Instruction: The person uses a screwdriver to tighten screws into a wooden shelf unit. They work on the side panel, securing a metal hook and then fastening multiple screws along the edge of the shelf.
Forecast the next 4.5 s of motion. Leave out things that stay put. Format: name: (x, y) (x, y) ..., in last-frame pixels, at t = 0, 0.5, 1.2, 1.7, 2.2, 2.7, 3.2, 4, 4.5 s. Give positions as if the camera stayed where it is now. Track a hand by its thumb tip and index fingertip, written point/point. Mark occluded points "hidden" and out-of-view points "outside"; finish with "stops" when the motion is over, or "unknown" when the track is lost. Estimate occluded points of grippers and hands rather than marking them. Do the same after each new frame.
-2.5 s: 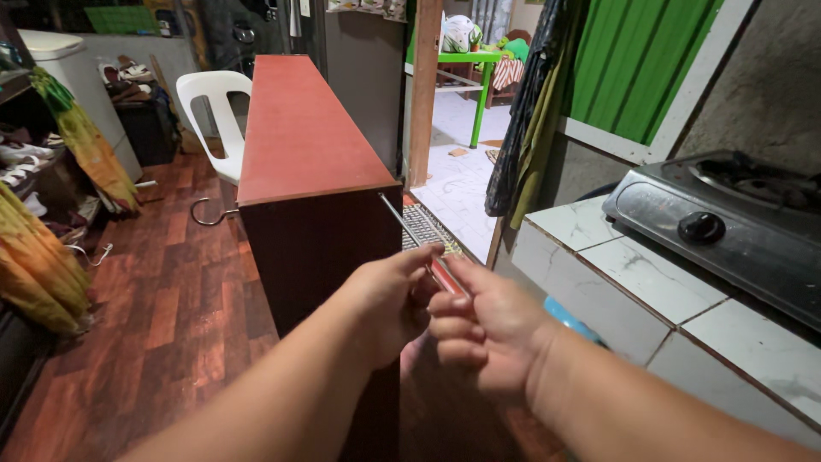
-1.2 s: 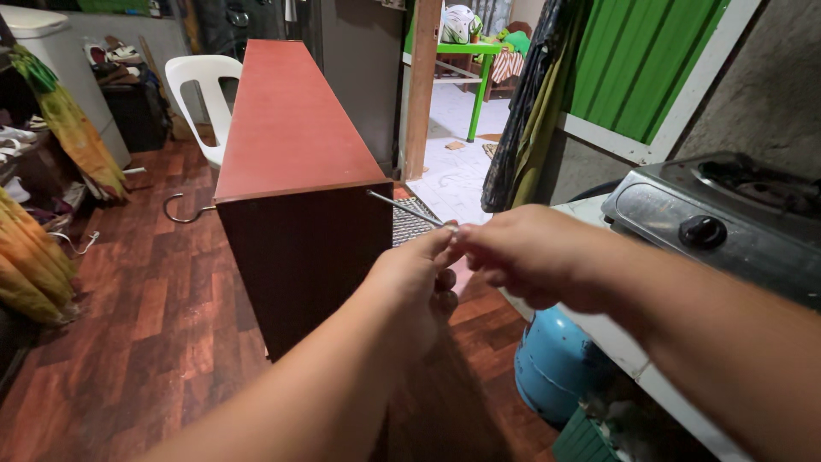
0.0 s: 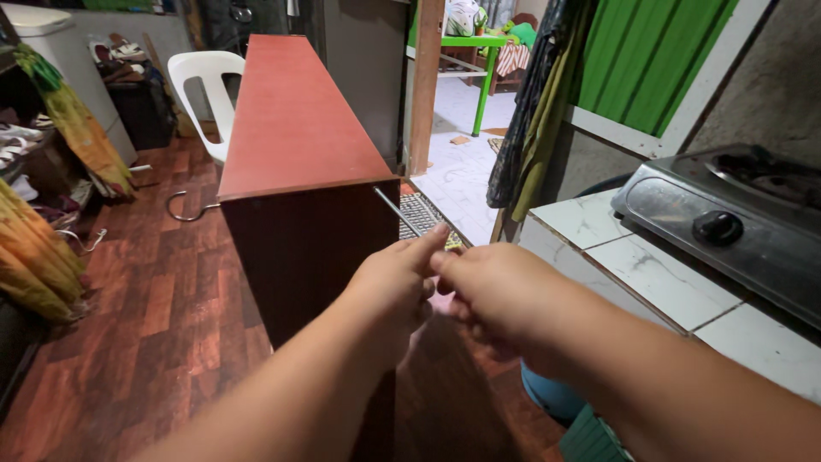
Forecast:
left hand: (439, 226)/(455, 250) (447, 223)/(455, 244) (446, 229)/(459, 249) (443, 219)/(446, 252) (436, 226)/(451, 251) (451, 231)/(458, 248) (434, 209)/(445, 242) (434, 217)/(451, 254) (451, 229)/(455, 257)
right hand: (443, 257)/(452, 294) (454, 264)/(477, 296) (450, 256)/(454, 296) (458, 236)/(446, 265) (433, 255)/(438, 290) (455, 275)/(481, 280) (453, 220)/(446, 258) (455, 219)/(443, 250) (456, 276)/(494, 285)

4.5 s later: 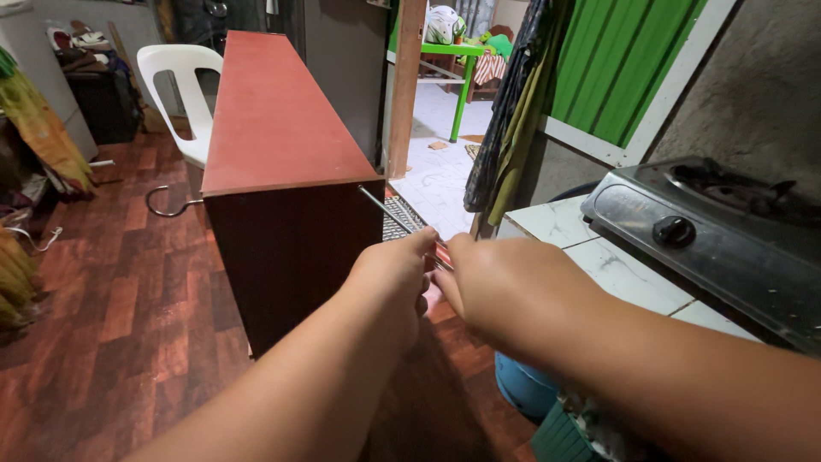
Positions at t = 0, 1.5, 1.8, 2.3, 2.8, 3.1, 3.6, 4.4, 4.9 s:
screwdriver with red and clear handle: (422, 240) (420, 237) (423, 225) (416, 233) (415, 241) (416, 234) (407, 234) (410, 220) (404, 227)
left hand: (431, 227)/(434, 254) (433, 225)/(432, 247) (424, 213)/(433, 229) (418, 219)/(428, 234) (423, 223)/(437, 244) (419, 221)/(435, 234) (415, 221)/(417, 241) (411, 216)/(419, 225) (407, 215)/(431, 242)
right hand: (436, 271)/(472, 280) (435, 264)/(466, 273) (447, 219)/(439, 252) (423, 246)/(444, 277) (420, 246)/(424, 290) (420, 256)/(447, 282) (419, 248)/(438, 272) (423, 240)/(453, 255) (422, 224)/(412, 254)

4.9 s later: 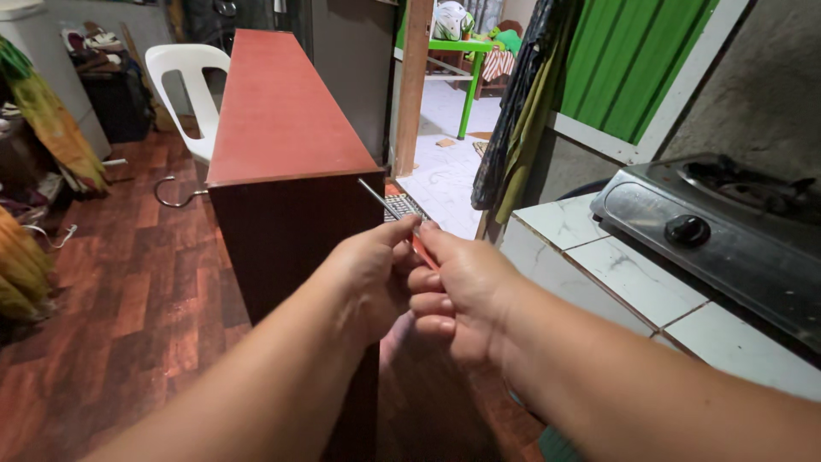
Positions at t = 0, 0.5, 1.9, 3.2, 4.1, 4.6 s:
screwdriver with red and clear handle: (407, 230) (405, 229) (417, 241) (402, 246) (405, 256) (409, 305)
left hand: (410, 218)/(434, 244) (404, 222)/(412, 235) (430, 241)/(433, 258) (406, 231)/(429, 254) (402, 256)/(424, 271) (360, 384)/(368, 392)
right hand: (425, 226)/(414, 257) (415, 242)/(436, 269) (436, 280)/(458, 292) (415, 243)/(412, 276) (421, 267)/(408, 310) (420, 338)/(430, 365)

